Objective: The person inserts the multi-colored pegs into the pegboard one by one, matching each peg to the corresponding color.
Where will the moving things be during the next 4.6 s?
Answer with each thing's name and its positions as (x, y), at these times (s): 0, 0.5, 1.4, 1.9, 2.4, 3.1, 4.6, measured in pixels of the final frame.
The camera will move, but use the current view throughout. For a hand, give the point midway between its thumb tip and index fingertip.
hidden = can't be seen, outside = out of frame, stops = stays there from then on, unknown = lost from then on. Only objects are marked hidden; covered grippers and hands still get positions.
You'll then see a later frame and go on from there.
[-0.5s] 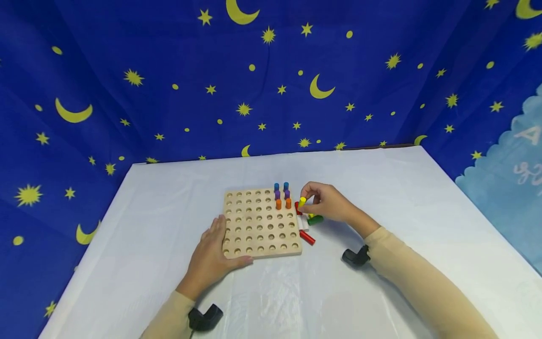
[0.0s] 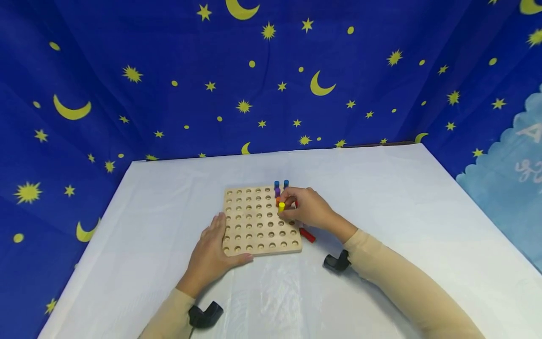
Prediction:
yellow peg: hidden hidden (317, 211) (320, 212) (321, 213) (321, 199) (290, 208)
right hand: (279, 212) (279, 213) (318, 211) (317, 215) (317, 216) (317, 203) (287, 212)

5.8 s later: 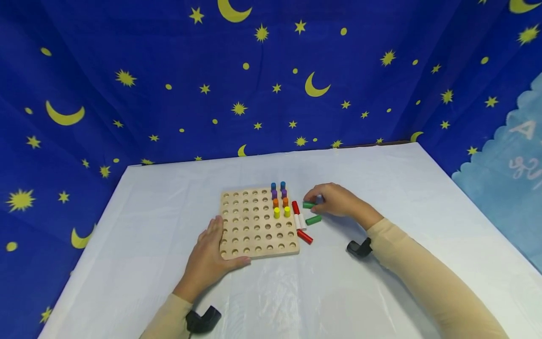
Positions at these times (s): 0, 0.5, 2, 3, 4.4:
green peg: (309, 205) (309, 206) (303, 200) (277, 220) (278, 223)
right hand: (306, 208) (305, 209) (298, 205) (274, 225) (308, 223)

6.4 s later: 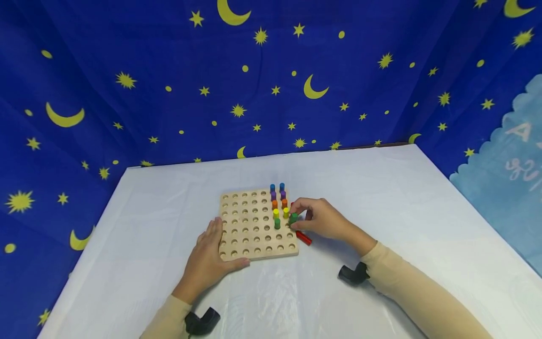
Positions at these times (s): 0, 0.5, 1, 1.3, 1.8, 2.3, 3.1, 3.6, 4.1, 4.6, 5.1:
red peg: (304, 238) (304, 238) (304, 238) (302, 236) (303, 237) (303, 236) (307, 233) (306, 220) (295, 222) (280, 229) (279, 230)
right hand: (289, 223) (283, 226) (297, 236) (298, 242) (300, 245) (301, 242) (301, 236) (301, 224) (289, 227) (276, 236) (275, 238)

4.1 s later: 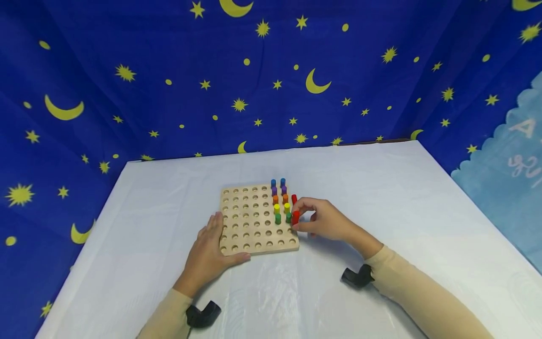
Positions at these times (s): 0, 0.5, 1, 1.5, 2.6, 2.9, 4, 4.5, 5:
red peg: (296, 218) (280, 225) stops
red peg: (294, 199) (294, 199) (294, 199) (294, 199) (295, 201) (294, 197) (299, 199) (302, 199) (307, 197)
right hand: (290, 223) (277, 231) (276, 234) (275, 234) (296, 201) (293, 201) (296, 202) (298, 202) (304, 199)

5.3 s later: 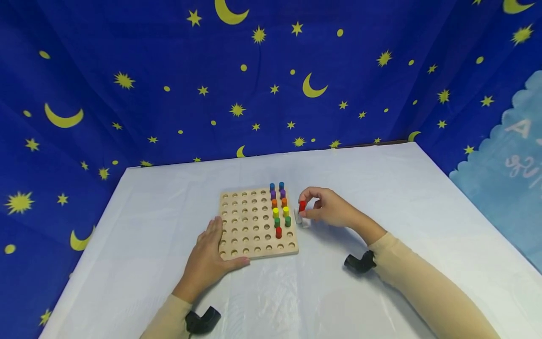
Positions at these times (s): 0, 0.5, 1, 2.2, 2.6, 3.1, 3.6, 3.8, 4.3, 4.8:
red peg: (302, 206) (289, 229) stops
white peg: (305, 222) hidden hidden (303, 217) (303, 215) (303, 211) (305, 212) (305, 208) (301, 218) (282, 242)
right hand: (298, 211) (285, 235) (285, 236) (303, 220) (302, 219) (301, 214) (302, 213) (301, 211) (298, 224) (279, 247)

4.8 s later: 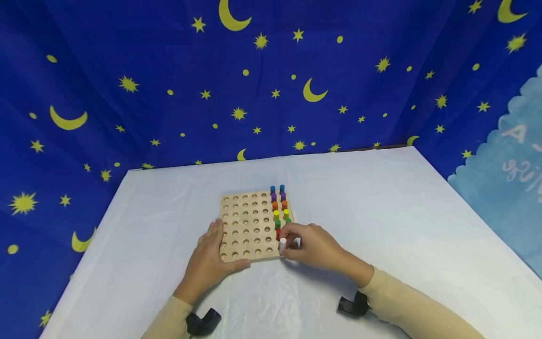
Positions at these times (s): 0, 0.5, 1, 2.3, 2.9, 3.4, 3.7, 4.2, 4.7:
white peg: hidden hidden hidden (296, 215) (301, 217) (302, 213) (300, 227) (293, 240) hidden
right hand: (280, 249) (277, 250) (276, 249) (295, 218) (298, 219) (299, 216) (297, 229) (290, 244) unknown

